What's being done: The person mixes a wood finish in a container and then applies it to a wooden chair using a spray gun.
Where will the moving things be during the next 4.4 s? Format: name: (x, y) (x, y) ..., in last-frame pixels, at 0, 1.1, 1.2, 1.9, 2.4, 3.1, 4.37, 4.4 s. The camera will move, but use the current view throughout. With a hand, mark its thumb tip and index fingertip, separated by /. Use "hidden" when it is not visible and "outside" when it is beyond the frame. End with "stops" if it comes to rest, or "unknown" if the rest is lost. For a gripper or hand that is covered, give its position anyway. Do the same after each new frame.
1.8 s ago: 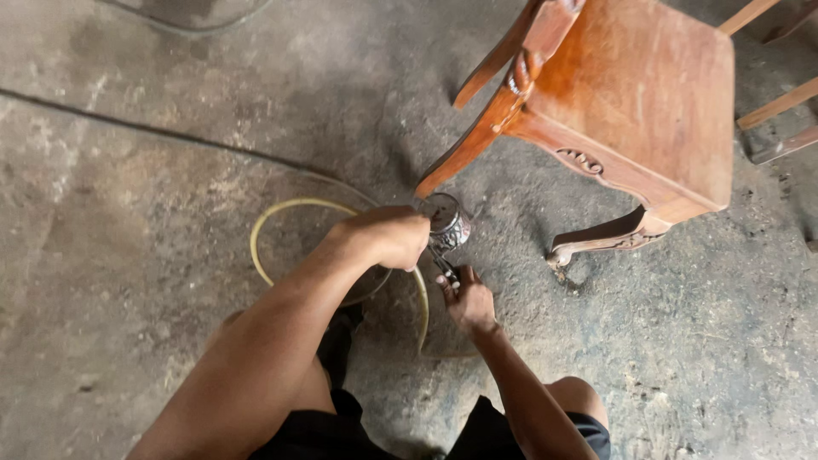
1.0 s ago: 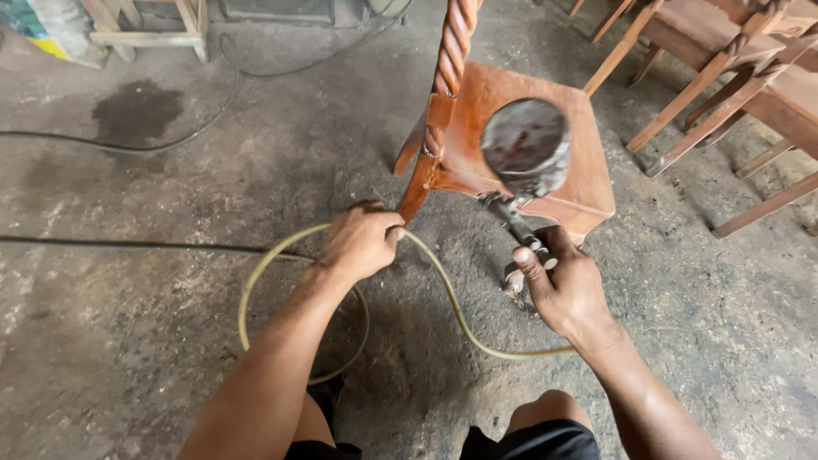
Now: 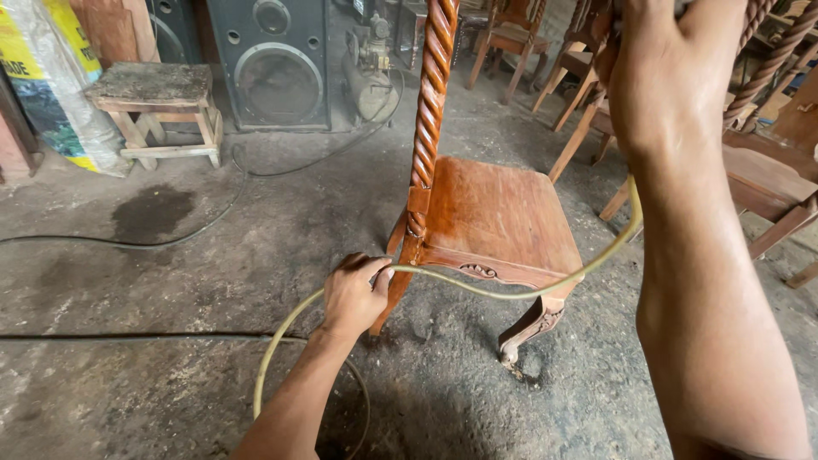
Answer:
metal spray gun with paint cup: (611, 38) (512, 347) (545, 356) (508, 327) (528, 342) (477, 351) (556, 417) (552, 416)
yellow air hose: (396, 268) (413, 345) (418, 346) (422, 348) (428, 359) (449, 384) (500, 417) (503, 417)
left hand: (390, 272)/(388, 262) (406, 335)/(414, 336) (413, 337)/(418, 337) (420, 340)/(421, 338) (427, 347)/(429, 345) (450, 376)/(449, 373) (483, 407)/(480, 413) (484, 408)/(482, 414)
right hand: outside/(612, 36) (484, 381)/(496, 369) (516, 388)/(521, 380) (484, 369)/(482, 371) (497, 371)/(517, 373) (458, 378)/(481, 388) (551, 456)/(568, 448) (548, 457)/(565, 449)

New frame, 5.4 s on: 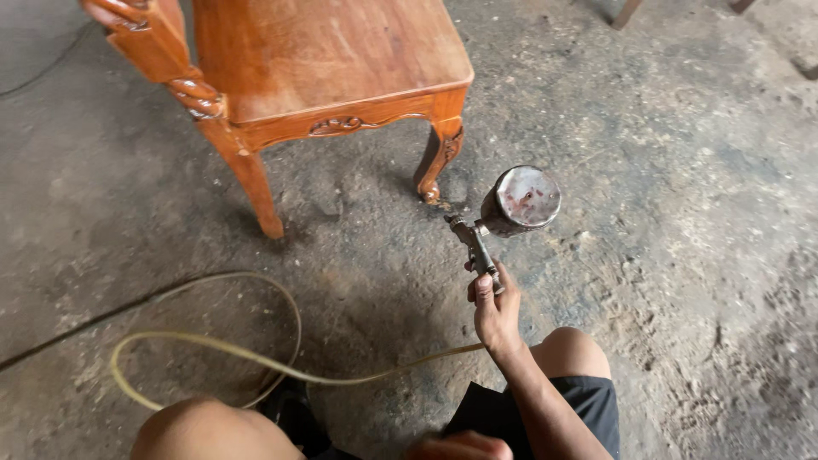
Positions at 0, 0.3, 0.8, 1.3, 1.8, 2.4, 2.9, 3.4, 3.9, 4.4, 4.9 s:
metal spray gun with paint cup: (501, 220) (509, 204) (322, 140) outside hidden hidden hidden hidden hidden hidden hidden
yellow air hose: (268, 363) (268, 363) (204, 353) (193, 390) hidden hidden hidden hidden hidden hidden hidden
left hand: outside (396, 459)/(410, 439) (334, 266)/(329, 274) (199, 405)/(183, 387) unknown
right hand: (481, 274)/(472, 262) (477, 264)/(467, 245) (307, 235)/(326, 215) (482, 55)/(494, 111) unknown

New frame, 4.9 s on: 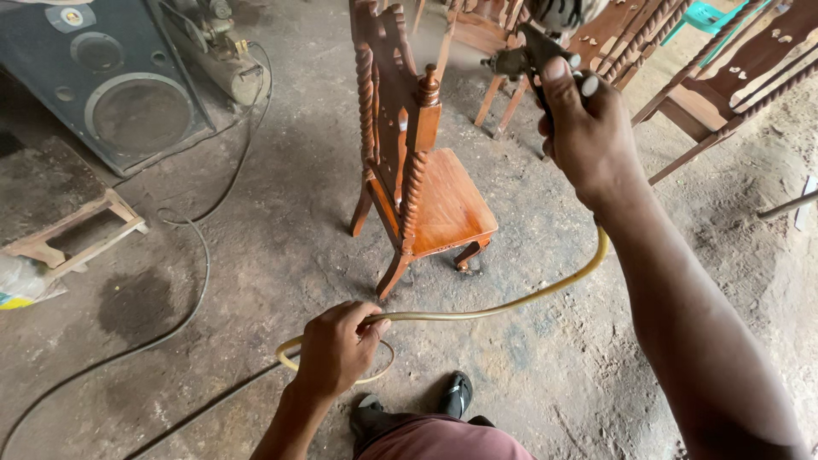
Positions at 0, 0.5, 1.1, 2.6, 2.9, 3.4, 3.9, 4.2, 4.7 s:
metal spray gun with paint cup: (543, 45) outside outside (465, 256) (514, 253) (531, 242) (534, 220) (544, 222) (543, 213)
yellow air hose: (391, 316) (376, 290) (348, 265) (380, 344) (406, 334) (488, 309) (533, 294) stops
left hand: (383, 321)/(378, 313) (370, 298)/(365, 294) (337, 273)/(332, 267) (377, 346)/(369, 338) (402, 335)/(395, 327) (483, 311)/(477, 310) (531, 295)/(525, 296) stops
right hand: (551, 68)/(544, 121) outside/(484, 35) outside/(439, 1) (453, 295)/(464, 290) (505, 290)/(501, 283) (541, 275)/(533, 259) (553, 249)/(543, 239) (566, 247)/(550, 238) (565, 239)/(546, 233)

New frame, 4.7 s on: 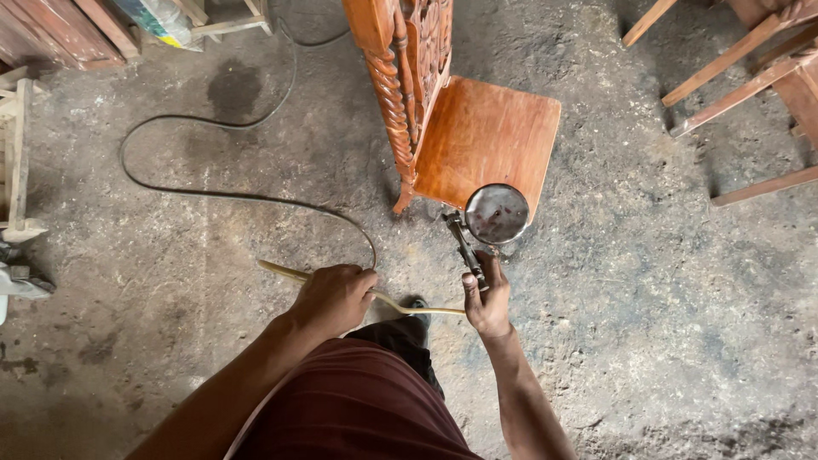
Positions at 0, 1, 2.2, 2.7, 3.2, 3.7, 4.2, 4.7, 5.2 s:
metal spray gun with paint cup: (483, 226) (472, 224) (492, 182) (479, 184) (485, 163) (507, 205) (411, 250) (276, 230) (248, 146)
yellow air hose: (380, 295) (380, 301) (367, 287) (376, 288) (371, 284) (365, 287) (304, 274) (178, 159) (169, 90)
left hand: (373, 298)/(365, 293) (366, 290)/(368, 287) (360, 290)/(351, 283) (372, 289)/(362, 286) (367, 288)/(357, 284) (359, 288)/(351, 280) (301, 273)/(295, 261) (208, 241)/(223, 238) (176, 161)/(191, 165)
right hand: (466, 274)/(476, 252) (456, 258)/(462, 259) (469, 244)/(475, 230) (461, 234)/(474, 226) (465, 216)/(476, 210) (470, 263)/(483, 235) (370, 287)/(399, 270) (262, 266)/(274, 247) (239, 199)/(247, 175)

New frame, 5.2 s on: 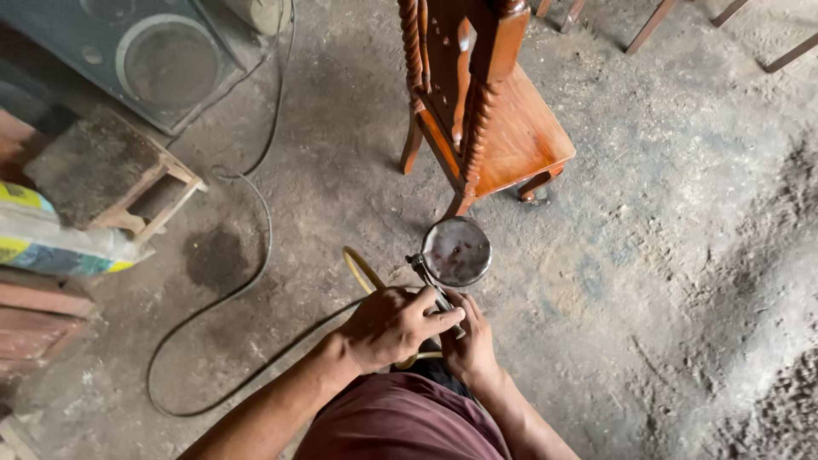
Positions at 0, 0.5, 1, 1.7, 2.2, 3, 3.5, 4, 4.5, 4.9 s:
metal spray gun with paint cup: (446, 262) (369, 255) (396, 189) (413, 160) (412, 203) (366, 282) (370, 303) (442, 305) (501, 263) (483, 258)
yellow air hose: (364, 271) (269, 230) (267, 252) (312, 237) (296, 249) (256, 271) (260, 273) (330, 297) (378, 298) (393, 300)
left hand: (435, 323)/(456, 312) (319, 305)/(340, 282) (255, 249)/(253, 250) (299, 236)/(298, 237) (288, 247)/(286, 243) (248, 268)/(253, 261) (254, 269)/(256, 261) (325, 286)/(326, 282) (372, 295)/(377, 282) (389, 298)/(389, 287)
right hand: (445, 324)/(443, 294) (349, 302)/(363, 279) (368, 214)/(379, 212) (389, 184)/(406, 183) (382, 229)/(397, 228) (324, 292)/(351, 290) (319, 312)/(351, 308) (399, 331)/(419, 320) (467, 301)/(479, 293) (465, 295)/(476, 291)

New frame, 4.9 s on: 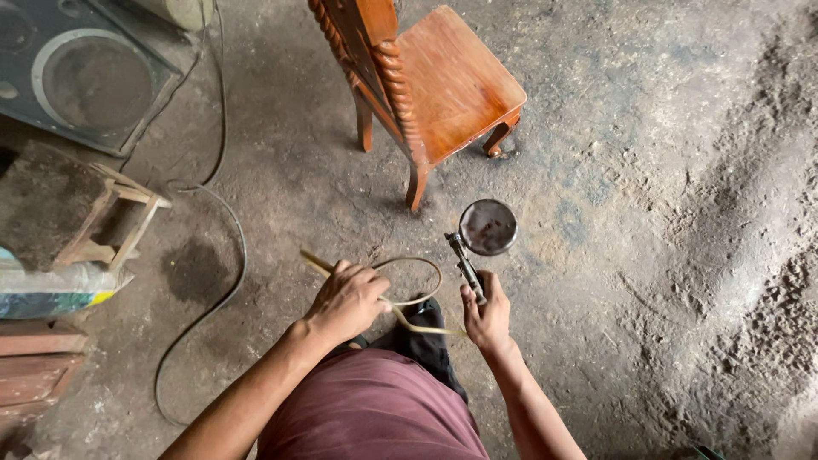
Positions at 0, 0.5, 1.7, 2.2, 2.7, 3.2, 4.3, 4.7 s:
metal spray gun with paint cup: (477, 239) (492, 236) (483, 295) (667, 274) (784, 188) (799, 123) (708, 79) (716, 104)
yellow air hose: (390, 304) (389, 304) (338, 313) (462, 311) (588, 268) (627, 200) (652, 256) (599, 350)
left hand: (386, 303)/(382, 291) (382, 303)/(378, 291) (333, 318)/(325, 295) (457, 314)/(450, 290) (591, 270)/(591, 257) (631, 197)/(626, 185) (675, 255)/(658, 247) (614, 362)/(601, 357)
right hand: (465, 283)/(477, 274) (475, 287)/(484, 274) (436, 371)/(451, 329) (639, 345)/(605, 307) (750, 249)/(731, 231) (780, 178)/(763, 164) (735, 134)/(704, 135) (724, 180)/(693, 179)

